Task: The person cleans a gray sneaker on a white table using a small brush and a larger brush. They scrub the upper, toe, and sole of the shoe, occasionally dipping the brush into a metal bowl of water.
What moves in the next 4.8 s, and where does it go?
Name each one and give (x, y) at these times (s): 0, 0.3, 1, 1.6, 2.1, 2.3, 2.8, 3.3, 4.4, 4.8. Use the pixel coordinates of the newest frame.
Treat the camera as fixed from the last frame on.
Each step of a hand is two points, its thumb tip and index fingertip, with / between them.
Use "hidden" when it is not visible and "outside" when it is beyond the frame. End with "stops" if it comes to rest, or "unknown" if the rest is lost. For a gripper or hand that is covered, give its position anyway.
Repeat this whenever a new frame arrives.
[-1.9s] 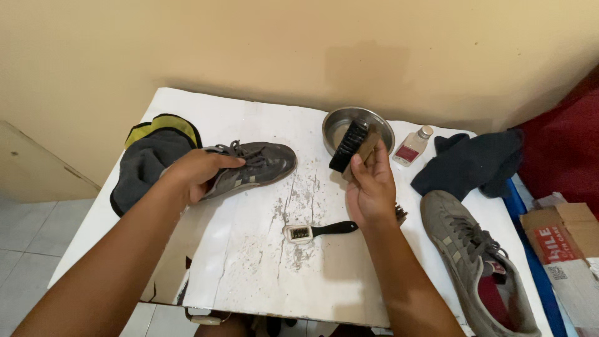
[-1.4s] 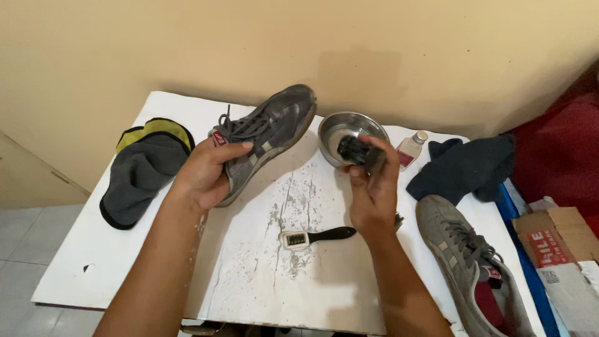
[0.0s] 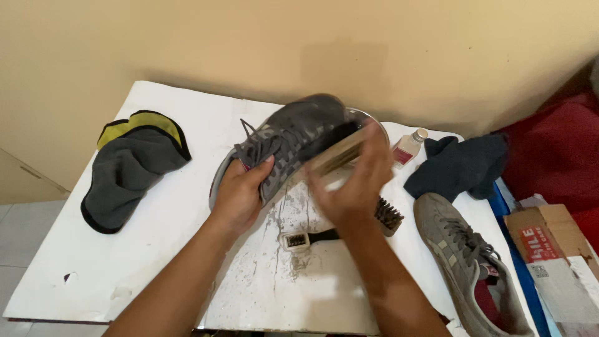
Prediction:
large wooden brush with black bristles: (334, 150) (367, 137) (367, 132) (293, 189) (308, 171) (299, 184) (304, 179) (308, 200) (340, 152) (341, 159)
left hand: (274, 153)/(278, 144) (271, 155)/(279, 149) (270, 156)/(278, 149) (277, 158)/(284, 151) (276, 157)/(280, 149) (272, 159)/(278, 150) (279, 163)/(281, 151) (287, 166)/(284, 149) (273, 167)/(270, 158) (282, 173)/(279, 163)
right hand: (311, 161)/(372, 127) (323, 157)/(391, 127) (332, 138)/(407, 111) (264, 213)/(310, 159) (283, 188)/(331, 140) (279, 200)/(320, 156) (285, 199)/(325, 146) (276, 232)/(340, 171) (312, 165)/(372, 121) (303, 170)/(379, 133)

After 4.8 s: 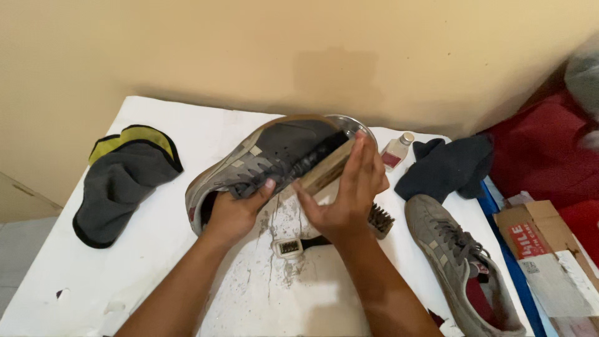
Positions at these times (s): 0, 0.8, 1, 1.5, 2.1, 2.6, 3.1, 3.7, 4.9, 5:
dark gray sneaker: (260, 164) (256, 162) (254, 161) (251, 164) (252, 160) (251, 164) stops
large wooden brush with black bristles: (326, 165) (353, 146) (356, 142) (344, 158) (344, 145) (352, 140) (348, 148) (338, 148) (370, 138) (371, 137)
left hand: (271, 180)/(268, 171) (264, 178)/(269, 166) (259, 186)/(263, 174) (262, 173)/(263, 165) (266, 176)/(268, 169) (264, 175)/(266, 167) (263, 176)/(265, 167) (263, 181)/(270, 173) (263, 172)/(264, 163) (262, 171)/(264, 163)
right hand: (290, 177)/(360, 139) (318, 154)/(385, 124) (327, 148)/(390, 122) (308, 169)/(374, 134) (315, 148)/(371, 115) (322, 145)/(381, 119) (318, 154)/(374, 121) (309, 156)/(352, 115) (342, 147)/(388, 115) (345, 143)/(392, 113)

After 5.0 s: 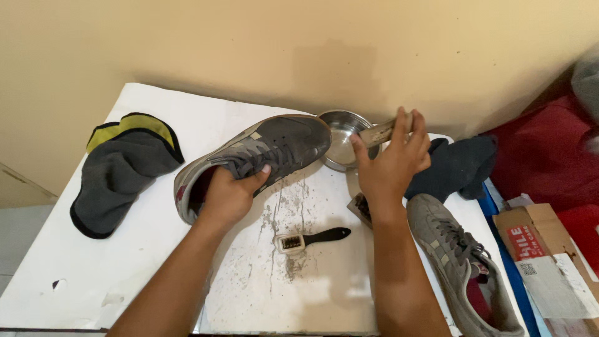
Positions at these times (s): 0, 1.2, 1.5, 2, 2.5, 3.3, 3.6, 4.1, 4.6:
dark gray sneaker: (253, 158) (259, 162) (259, 161) (257, 161) (254, 155) (264, 159) (268, 157) stops
large wooden brush with black bristles: (377, 134) (363, 141) (364, 140) (394, 127) (380, 141) (376, 144) (357, 149) (356, 148) (351, 161)
left hand: (267, 165)/(269, 156) (274, 171)/(274, 161) (271, 172)/(272, 160) (271, 171)/(273, 159) (265, 160)/(268, 148) (271, 169)/(272, 158) (275, 169)/(277, 157) (279, 178)/(279, 161) (278, 176)/(282, 162)
right hand: (351, 139)/(401, 110) (343, 144)/(379, 119) (346, 145)/(380, 118) (366, 126)/(419, 103) (354, 143)/(401, 118) (341, 144)/(403, 126) (321, 156)/(386, 127) (324, 170)/(391, 126) (318, 176)/(386, 131)

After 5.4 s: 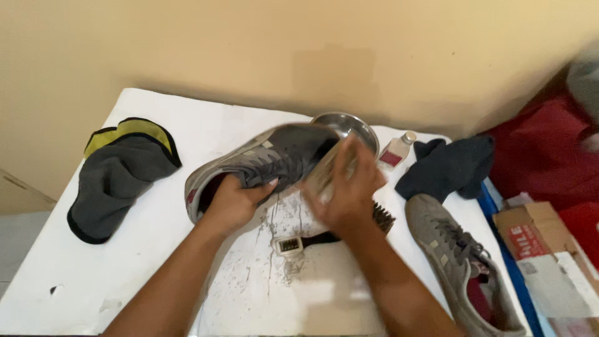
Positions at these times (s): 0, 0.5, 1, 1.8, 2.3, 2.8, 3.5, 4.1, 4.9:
dark gray sneaker: (262, 164) (269, 158) (267, 150) (273, 155) (267, 153) stops
large wooden brush with black bristles: (327, 168) (321, 166) (320, 163) (310, 180) (278, 209) (283, 197) (289, 180) (280, 193) (311, 153)
left hand: (275, 184)/(276, 171) (270, 174)/(268, 157) (268, 168)/(267, 148) (265, 168)/(266, 149) (258, 169)/(261, 152) (257, 166)/(262, 152) (262, 164)/(267, 152) (258, 163)/(258, 148) (263, 163)/(262, 149)
right hand: (301, 175)/(342, 137) (291, 181)/(339, 138) (291, 176)/(345, 136) (281, 199)/(333, 150) (258, 245)/(275, 191) (272, 204)/(293, 165) (262, 205)/(285, 154) (259, 233)/(280, 174) (284, 174)/(317, 128)

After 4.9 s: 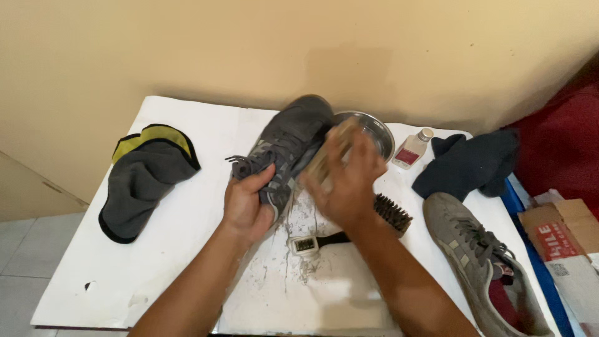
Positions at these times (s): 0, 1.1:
dark gray sneaker: (281, 152) (258, 145)
large wooden brush with black bristles: (324, 154) (357, 159)
left hand: (277, 165)/(276, 152) (250, 146)/(251, 134)
right hand: (297, 175)/(329, 130) (374, 160)/(368, 125)

